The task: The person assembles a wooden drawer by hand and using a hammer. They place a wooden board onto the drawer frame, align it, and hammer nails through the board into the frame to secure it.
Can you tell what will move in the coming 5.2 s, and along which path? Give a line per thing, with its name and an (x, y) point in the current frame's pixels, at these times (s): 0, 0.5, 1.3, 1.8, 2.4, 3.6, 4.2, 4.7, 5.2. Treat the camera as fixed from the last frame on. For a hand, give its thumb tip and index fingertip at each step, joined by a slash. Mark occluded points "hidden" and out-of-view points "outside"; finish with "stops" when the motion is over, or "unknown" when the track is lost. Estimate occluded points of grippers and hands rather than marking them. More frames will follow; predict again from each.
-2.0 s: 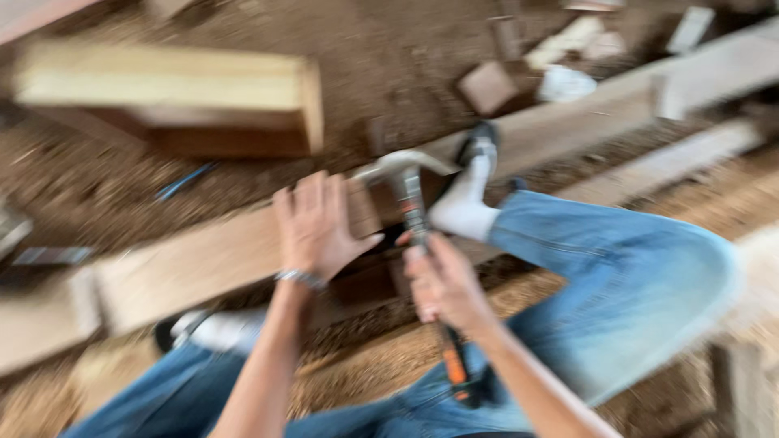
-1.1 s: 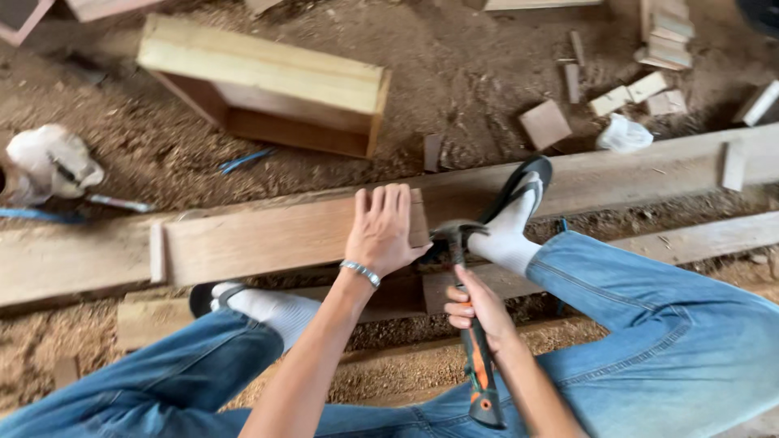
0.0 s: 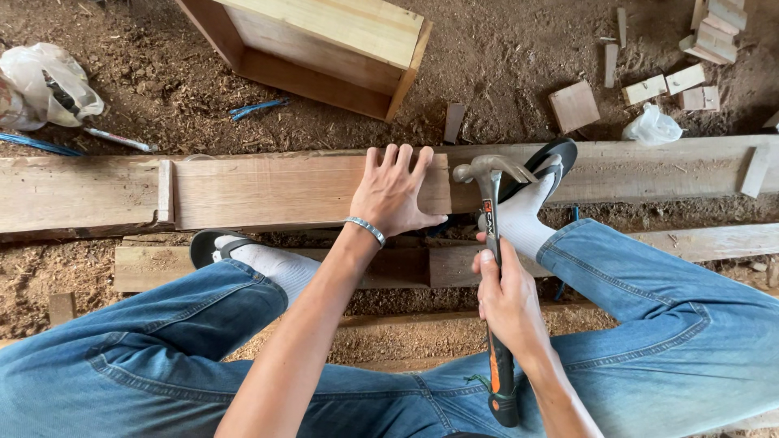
claw hammer with black and orange handle: (493, 249) (488, 240) (509, 246) (521, 224) (492, 237) (491, 223) (497, 211) (485, 225) (482, 246)
reddish wooden drawer frame: (304, 190) (306, 189) (304, 188) (304, 187) (303, 187) (297, 179) (298, 175) (295, 177) (295, 188)
right hand: (484, 256)/(479, 239) (482, 247)/(483, 225) (500, 248)/(498, 224) (511, 226)/(508, 206) (482, 243)/(488, 218) (485, 232)/(484, 209) (491, 224)/(491, 204) (476, 237)/(478, 216) (472, 229)/(468, 210)

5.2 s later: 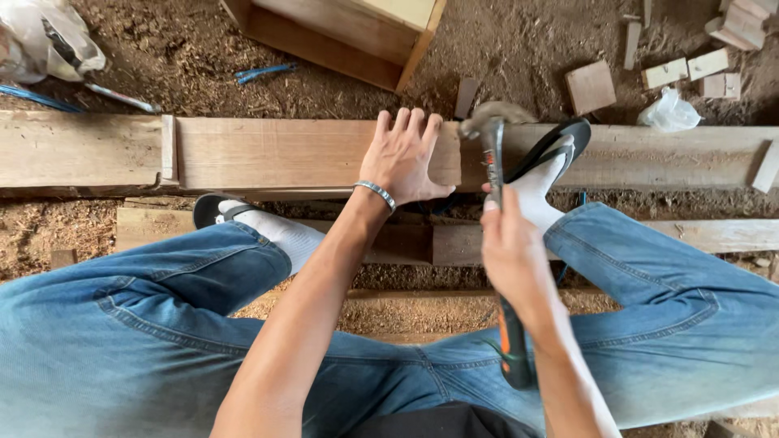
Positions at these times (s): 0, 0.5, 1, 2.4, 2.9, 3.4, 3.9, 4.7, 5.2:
claw hammer with black and orange handle: (500, 219) (529, 194) (496, 222) (455, 252) (463, 235) (468, 255) (474, 266) (478, 275) (468, 268)
left hand: (448, 190)/(433, 116) (449, 194)/(433, 120) (465, 144)/(431, 135) outside (160, 116)/(151, 120) (233, 144)/(237, 148) (234, 158)/(232, 164) (239, 170)/(242, 170) (203, 147)/(198, 151)
right hand: (491, 200)/(487, 183) (514, 203)/(513, 179) (495, 205)/(483, 198) (444, 230)/(442, 237) (450, 235)/(454, 246) (454, 243)/(452, 246) (460, 251)/(458, 252) (463, 250)/(462, 253) (456, 241)/(457, 248)

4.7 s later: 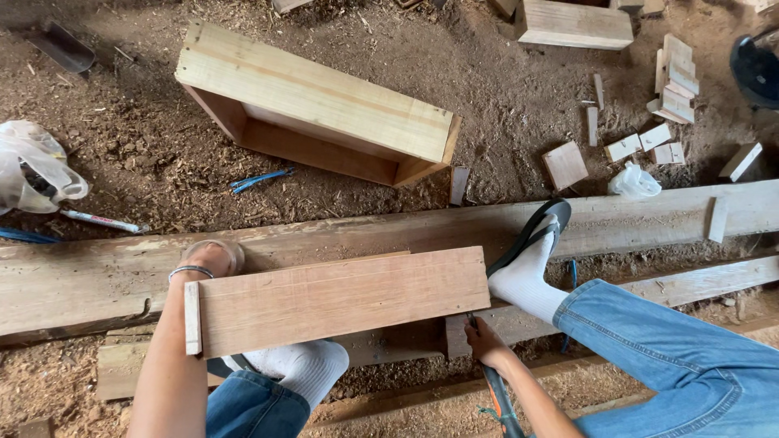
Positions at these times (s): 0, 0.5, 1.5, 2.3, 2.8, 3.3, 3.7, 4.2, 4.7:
claw hammer with black and orange handle: (484, 353) (470, 341) (461, 337) (455, 340) (459, 338) (460, 339) (459, 336) (460, 336) (494, 329)
left hand: (229, 267)/(230, 266) (194, 257)/(187, 260) (473, 282)/(463, 276) (460, 272)/(462, 268) (470, 275)/(472, 270) (470, 279)/(478, 266) (470, 282)/(470, 274) (467, 279)/(468, 270) (467, 278)/(468, 268)
right hand: (468, 329)/(465, 329) (456, 316)/(456, 321) (458, 326)/(453, 316) (443, 320)/(438, 327) (445, 320)/(444, 330) (445, 318)/(445, 327) (445, 320)/(444, 326) (444, 318)/(446, 331) (489, 313)/(479, 303)

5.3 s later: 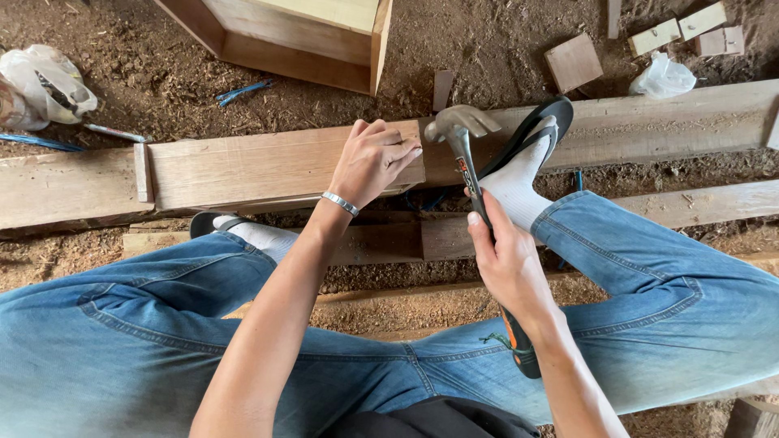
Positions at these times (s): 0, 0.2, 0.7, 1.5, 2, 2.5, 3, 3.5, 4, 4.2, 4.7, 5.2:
claw hammer with black and orange handle: (481, 217) (478, 220) (473, 215) (463, 218) (462, 219) (481, 221) (476, 217) (475, 212) (463, 214) (474, 205) (456, 213) (454, 225)
left hand: (416, 154)/(417, 146) (417, 153)/(416, 147) (418, 155)/(415, 148) (416, 155)/(410, 154) (418, 154)/(410, 151) (404, 143)/(410, 133) (420, 192)/(391, 105) (415, 190)/(390, 111) (412, 187)/(387, 113) (410, 186)/(388, 113) (413, 192)/(387, 114) (416, 191)/(383, 118)
right hand: (472, 215)/(473, 189) (471, 221)/(476, 196) (465, 223)/(475, 195) (460, 228)/(470, 201) (454, 221)/(465, 197) (473, 223)/(484, 196) (469, 219)/(476, 190) (467, 222)/(478, 193) (458, 218)/(465, 192) (469, 219)/(479, 185) (455, 225)/(464, 197) (456, 240)/(458, 205)

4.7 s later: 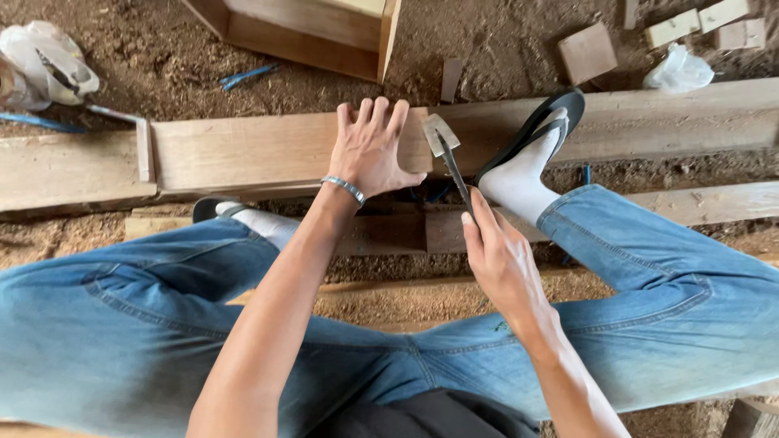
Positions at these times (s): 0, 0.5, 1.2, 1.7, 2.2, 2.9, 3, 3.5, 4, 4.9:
claw hammer with black and orange handle: (467, 204) (464, 217) (460, 225) (472, 211) (490, 200) (471, 185) (481, 186) (474, 202) (458, 220) (471, 197)
right hand: (466, 218)/(475, 189) (467, 232)/(470, 197) (454, 233)/(454, 202) (470, 225)/(478, 195) (483, 209)/(496, 178) (467, 205)/(473, 176) (479, 202)/(485, 169) (470, 214)/(478, 185) (461, 223)/(460, 199) (471, 200)/(478, 207)

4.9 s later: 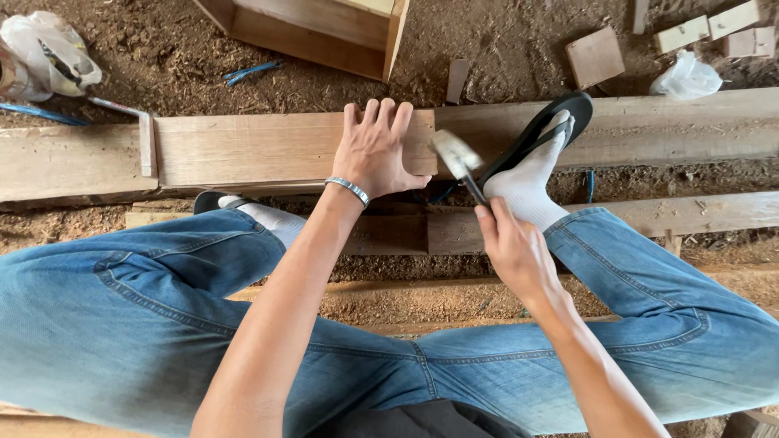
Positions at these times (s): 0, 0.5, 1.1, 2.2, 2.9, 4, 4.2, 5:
claw hammer with black and orange handle: (483, 207) (483, 202) (491, 191) (509, 181) (453, 246) (441, 248) (440, 249) (443, 242)
reddish wooden drawer frame: (287, 147) (288, 147) (289, 148) (285, 148) (279, 155) (333, 161) stops
left hand: (423, 184)/(403, 109) (423, 187)/(403, 109) (423, 187)/(404, 109) (423, 188)/(402, 109) (410, 191)/(396, 114) (364, 210)/(360, 103) stops
right hand: (484, 210)/(489, 217) (481, 203)/(480, 213) (490, 199)/(486, 207) (491, 195)/(492, 203) (444, 213)/(441, 231) (440, 242)/(439, 249) stops

